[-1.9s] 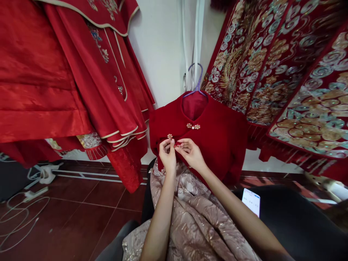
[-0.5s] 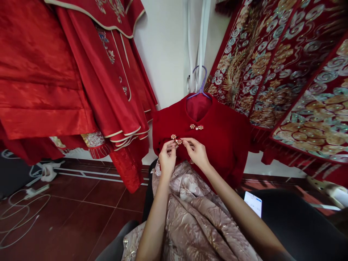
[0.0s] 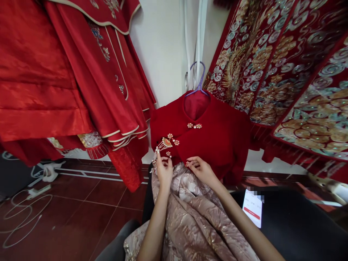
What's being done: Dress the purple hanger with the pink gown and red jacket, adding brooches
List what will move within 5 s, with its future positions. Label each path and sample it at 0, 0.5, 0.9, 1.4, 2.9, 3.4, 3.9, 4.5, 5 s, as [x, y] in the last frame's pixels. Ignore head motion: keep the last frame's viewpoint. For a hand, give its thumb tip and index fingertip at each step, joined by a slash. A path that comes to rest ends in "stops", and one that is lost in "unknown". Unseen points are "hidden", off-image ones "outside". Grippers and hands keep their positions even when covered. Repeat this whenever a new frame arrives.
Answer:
left hand: [170, 159]/[161, 150] [173, 160]/[170, 155] [173, 158]/[173, 153] [174, 157]/[173, 155] [174, 159]/[173, 157] [174, 158]/[172, 158] [182, 154]/[184, 163] [178, 140]/[177, 139] [194, 129]/[194, 124]
right hand: [188, 164]/[188, 161] [181, 161]/[181, 159] [178, 154]/[177, 153] [177, 155]/[176, 154] [181, 168]/[179, 158] [179, 171]/[178, 161] [185, 167]/[190, 161] [191, 163]/[196, 162] [198, 159]/[204, 166]

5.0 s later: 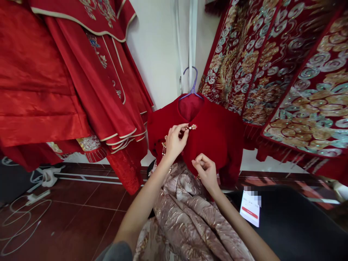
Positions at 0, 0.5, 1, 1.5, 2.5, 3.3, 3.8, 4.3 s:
red velvet jacket: [199, 138] [201, 139] [202, 140] [201, 140] [202, 138] [192, 115] [199, 121] [230, 174]
left hand: [189, 131]/[189, 127] [192, 129]/[191, 128] [193, 130]/[192, 130] [194, 130]/[193, 127] [191, 125]/[189, 128] [155, 117]/[162, 103] [154, 119]/[156, 121] [161, 145]/[159, 143]
right hand: [193, 160]/[199, 167] [196, 158]/[202, 168] [197, 155]/[202, 165] [211, 136]/[214, 147] [219, 147]/[222, 157] [223, 125]/[228, 106] unknown

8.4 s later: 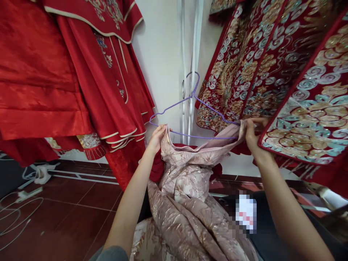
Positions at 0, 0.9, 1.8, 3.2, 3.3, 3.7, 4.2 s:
red velvet jacket: [157, 169] [157, 169] [157, 169] [154, 163] [153, 161] [224, 164] [227, 155]
left hand: [167, 127]/[167, 128] [170, 130]/[170, 131] [151, 117]/[153, 118] [157, 148]/[154, 149] [157, 146]/[154, 147] [156, 137]/[152, 138] [159, 124]/[158, 124]
right hand: [249, 122]/[248, 122] [225, 114]/[223, 112] [228, 112]/[226, 111] unknown

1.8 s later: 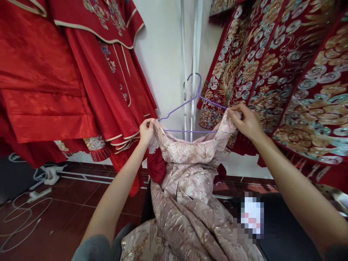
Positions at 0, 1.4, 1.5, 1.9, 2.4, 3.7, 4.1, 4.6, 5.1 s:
red velvet jacket: [157, 166] [156, 165] [156, 163] [226, 166] [228, 156] [198, 124] [204, 148] stops
pink brocade gown: [189, 200] [186, 215] stops
left hand: [153, 119]/[155, 121] [160, 150]/[156, 150] [159, 147]/[156, 148] [158, 139]/[154, 140] [161, 126]/[160, 126] [172, 123]/[170, 122] [189, 137]/[189, 131] [189, 137]/[189, 135] [189, 139]/[191, 136]

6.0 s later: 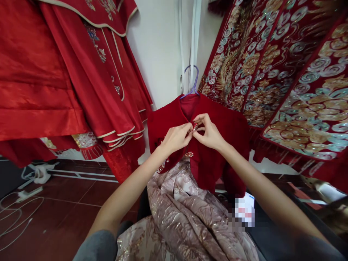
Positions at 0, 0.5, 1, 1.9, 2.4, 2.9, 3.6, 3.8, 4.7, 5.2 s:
red velvet jacket: [203, 147] [204, 138] [201, 138] [198, 138] stops
left hand: [192, 134]/[193, 134] [187, 132]/[193, 130] [171, 140]/[177, 142] [166, 142]/[166, 141] [170, 145]/[168, 141] [168, 146]/[167, 143] [165, 164]/[166, 159] [166, 164]/[167, 162] [171, 163]/[170, 160] [166, 162]/[167, 159]
right hand: [191, 132]/[196, 122] [201, 155]/[207, 148] [181, 160]/[180, 148] [174, 144]/[173, 141] [172, 140]/[172, 139] [177, 141]/[175, 140] [181, 165]/[180, 163] [181, 165]/[179, 163] [174, 160]/[172, 159] [176, 163]/[174, 158]

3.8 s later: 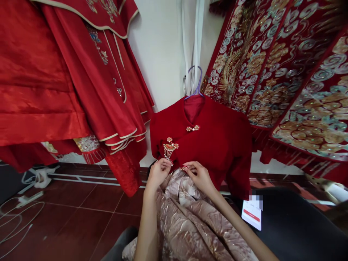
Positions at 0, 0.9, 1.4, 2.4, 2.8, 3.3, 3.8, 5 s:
left hand: [170, 167]/[172, 165] [175, 165]/[174, 163] [169, 164]/[170, 161] [176, 165]/[176, 164] [177, 163]/[175, 163] [181, 163]/[178, 158] [173, 143]/[172, 142] [176, 145]/[173, 143]
right hand: [186, 168]/[184, 166] [178, 163]/[176, 162] [180, 165]/[178, 160] [181, 170]/[180, 161] [182, 170]/[180, 161] [183, 173]/[186, 165] [185, 171]/[185, 165] [184, 175]/[183, 168]

